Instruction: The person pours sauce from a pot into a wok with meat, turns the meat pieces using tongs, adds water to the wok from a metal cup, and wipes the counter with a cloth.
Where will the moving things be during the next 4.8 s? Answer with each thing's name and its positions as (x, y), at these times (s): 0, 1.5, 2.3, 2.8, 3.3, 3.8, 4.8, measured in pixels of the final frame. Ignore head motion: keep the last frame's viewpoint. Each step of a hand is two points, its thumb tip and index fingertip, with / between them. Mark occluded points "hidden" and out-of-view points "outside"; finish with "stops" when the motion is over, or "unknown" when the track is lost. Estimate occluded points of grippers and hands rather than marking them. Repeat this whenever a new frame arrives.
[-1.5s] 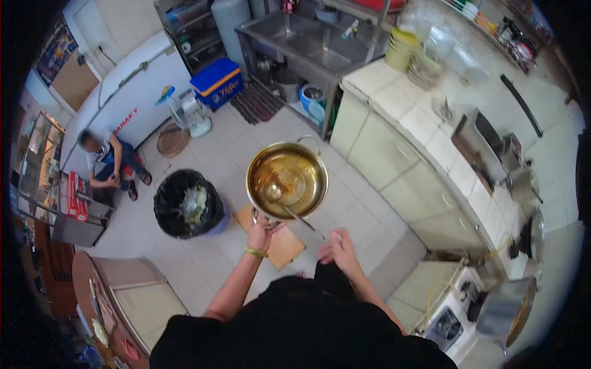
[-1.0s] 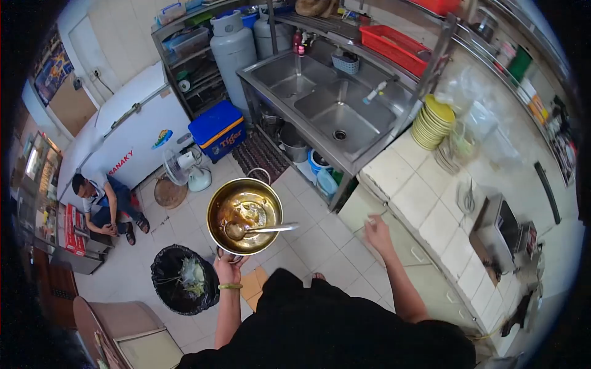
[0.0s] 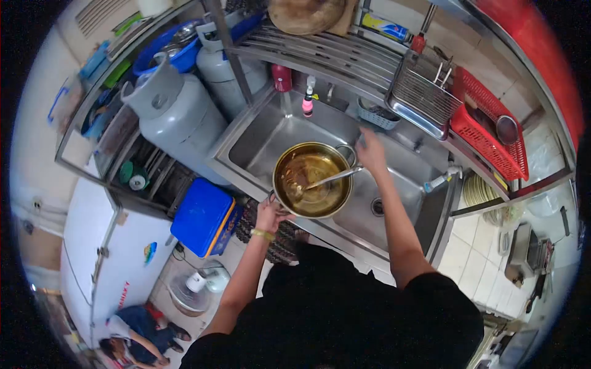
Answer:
small steel two-handled pot: (313, 180) (312, 140) (319, 128) (311, 131) (307, 129) (307, 125) (310, 237)
small steel ladle: (321, 182) (313, 134) (314, 125) (316, 123) (310, 121) (311, 118) (333, 243)
left hand: (279, 205)/(285, 197) (285, 137)/(295, 133) (290, 132)/(300, 126) (281, 133)/(291, 128) (277, 131)/(286, 125) (279, 125)/(287, 121) (274, 208)/(291, 209)
right hand: (360, 143)/(362, 128) (330, 116)/(334, 112) (335, 111)/(335, 105) (339, 89)/(345, 80) (336, 91)/(344, 81) (339, 91)/(347, 81) (354, 285)/(367, 282)

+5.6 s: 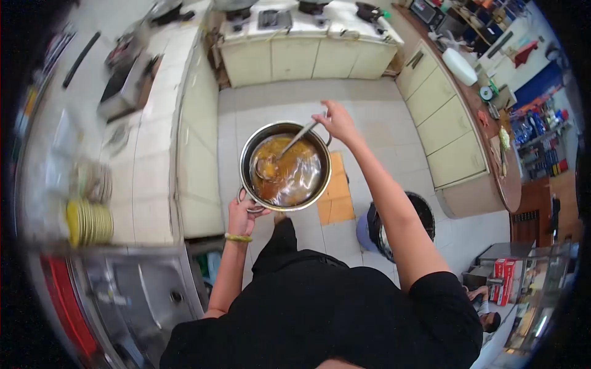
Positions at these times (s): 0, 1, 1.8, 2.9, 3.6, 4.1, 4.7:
small steel two-handled pot: (285, 166) outside outside outside outside outside (347, 6)
small steel ladle: (291, 145) outside outside outside outside outside (345, 21)
left hand: (254, 205)/(257, 187) outside outside outside outside outside (333, 2)/(335, 4)
right hand: (317, 115)/(324, 111) outside outside outside outside outside (354, 1)/(353, 2)

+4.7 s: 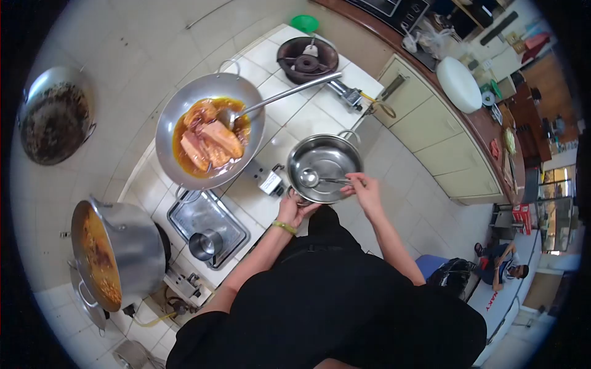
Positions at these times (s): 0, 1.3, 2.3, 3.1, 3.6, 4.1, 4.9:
small steel two-handled pot: (325, 168) (309, 124) stops
small steel ladle: (326, 179) (308, 122) stops
long steel spatula: (280, 96) (267, 102) (257, 138) (265, 141) (273, 147) (261, 167) (252, 177)
pale pork belly slab: (224, 138) (224, 138) (215, 128) (213, 143) (212, 147) (212, 147) (212, 139)
left hand: (304, 200)/(303, 187) (295, 278)/(289, 275) (269, 305)/(265, 301) (266, 304)/(261, 300) (260, 301)/(255, 296) (259, 302)/(254, 298) (250, 295)/(245, 289)
right hand: (353, 177)/(348, 176) (313, 94)/(290, 91) (271, 159)/(265, 145) (269, 142)/(265, 147) (285, 154)/(284, 158) (269, 187)/(271, 188) (269, 201)/(265, 183)

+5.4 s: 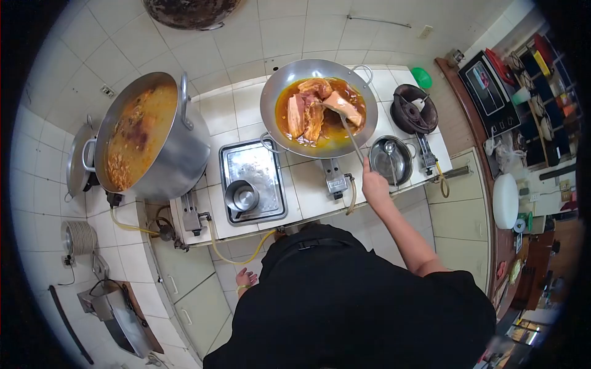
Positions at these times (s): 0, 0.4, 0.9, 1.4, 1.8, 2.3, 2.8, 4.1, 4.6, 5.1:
long steel spatula: (355, 146) (375, 148) (348, 146) (334, 128) (337, 137) (295, 150) (315, 125) (344, 114) (319, 127) (325, 129)
pork belly strip: (295, 114) (295, 114) (295, 114) (295, 114) (295, 114) (290, 108) (298, 100) (300, 116) stops
browned pork belly piece: (316, 88) (316, 88) (316, 88) (316, 88) (316, 88) (316, 88) (316, 88) (316, 88) (301, 97) (308, 93)
left hand: (248, 275)/(244, 268) (247, 275)/(243, 267) (258, 287)/(254, 280) (264, 278)/(257, 271) (245, 283)/(241, 276) (215, 282)/(215, 276) (205, 277)/(204, 270) (211, 276)/(209, 268) (218, 276)/(215, 268) (215, 273)/(214, 264)
right hand: (370, 180)/(369, 158) (381, 153)/(377, 155) (359, 158)/(357, 161) (343, 143)/(342, 133) (352, 177)/(354, 161) (292, 191)/(299, 170) (313, 162)/(321, 145) (346, 149)/(351, 135) (328, 166)/(333, 145) (340, 171)/(341, 147)

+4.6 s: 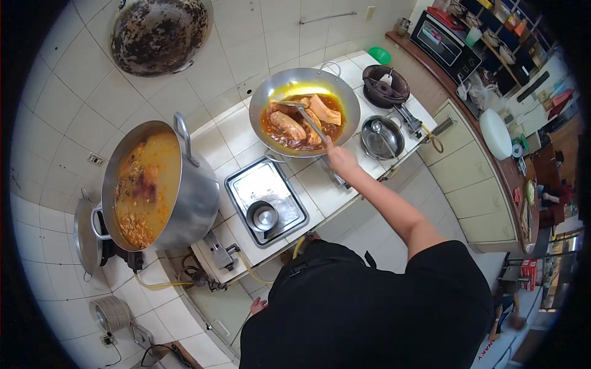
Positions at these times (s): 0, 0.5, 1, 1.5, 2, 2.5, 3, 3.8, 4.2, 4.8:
long steel spatula: (313, 126) (319, 127) (309, 108) (317, 127) (357, 141) (388, 164) stops
left hand: (264, 302)/(258, 296) (261, 299)/(257, 292) (270, 307)/(261, 302) (274, 304)/(268, 299) (270, 299)/(267, 293) (278, 289)/(277, 283) (336, 255)/(334, 254) (546, 172)/(552, 174) (555, 179)/(558, 181) (460, 131)/(456, 126)
right hand: (336, 155)/(333, 136) (347, 157)/(340, 136) (331, 125)/(327, 114) (345, 153)/(337, 135) (371, 161)/(363, 157) (398, 174)/(393, 176) (405, 178)/(399, 178) (451, 267)/(449, 273) (472, 263)/(468, 270) (487, 220)/(483, 225)

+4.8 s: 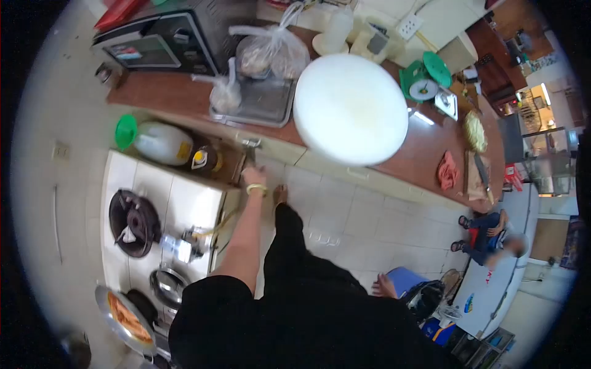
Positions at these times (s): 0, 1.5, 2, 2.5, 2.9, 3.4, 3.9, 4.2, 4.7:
steel tongs: (250, 155) (243, 302) (171, 334) (133, 320) (146, 327) (125, 309) (120, 295) (120, 299) (121, 294)
pork belly strip: (133, 329) (133, 329) (133, 329) (133, 330) (143, 338) (144, 330) stops
left hand: (263, 168)/(254, 163) (312, 341)/(307, 342) (326, 363)/(328, 360) outside outside outside outside outside outside
right hand: (378, 276)/(379, 275) (269, 349)/(261, 340) outside/(184, 366) (139, 349)/(137, 343) (147, 359)/(144, 355) (134, 348)/(125, 345) (122, 329)/(116, 324) (123, 331)/(125, 329) (126, 333)/(125, 326)

